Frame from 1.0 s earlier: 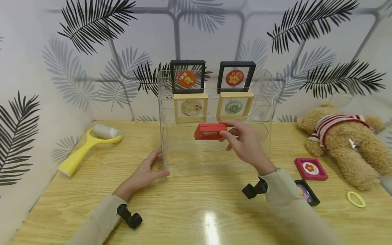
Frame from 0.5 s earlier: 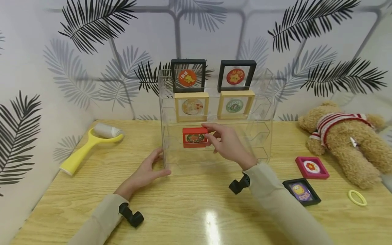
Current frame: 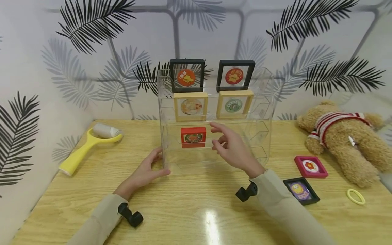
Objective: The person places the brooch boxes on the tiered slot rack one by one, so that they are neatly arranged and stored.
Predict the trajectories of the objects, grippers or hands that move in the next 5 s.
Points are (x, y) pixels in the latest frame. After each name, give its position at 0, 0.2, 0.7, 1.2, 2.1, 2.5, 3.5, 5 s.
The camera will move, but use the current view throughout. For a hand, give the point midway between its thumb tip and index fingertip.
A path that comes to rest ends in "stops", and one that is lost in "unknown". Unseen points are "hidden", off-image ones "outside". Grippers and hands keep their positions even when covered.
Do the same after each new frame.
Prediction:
pink brooch box: (311, 167) (311, 167) (311, 167) (311, 167) (308, 165) (299, 164) (298, 151) (233, 129)
right hand: (211, 132) (222, 134) (267, 138) (301, 142) (304, 162) (296, 162) (295, 144) (240, 123)

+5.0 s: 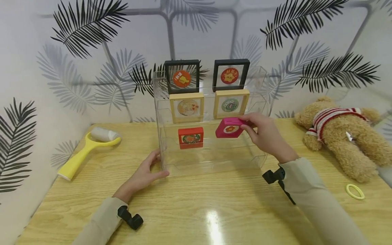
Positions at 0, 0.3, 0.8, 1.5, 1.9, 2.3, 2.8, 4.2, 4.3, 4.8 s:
black brooch box with purple badge: (298, 188) (298, 188) (298, 188) (298, 188) (298, 188) (298, 188) (285, 188) (206, 156) (203, 154) (195, 162)
right hand: (238, 122) (235, 126) (256, 125) (290, 150) (300, 166) (293, 176) (281, 182) (215, 151) (211, 149) (200, 155)

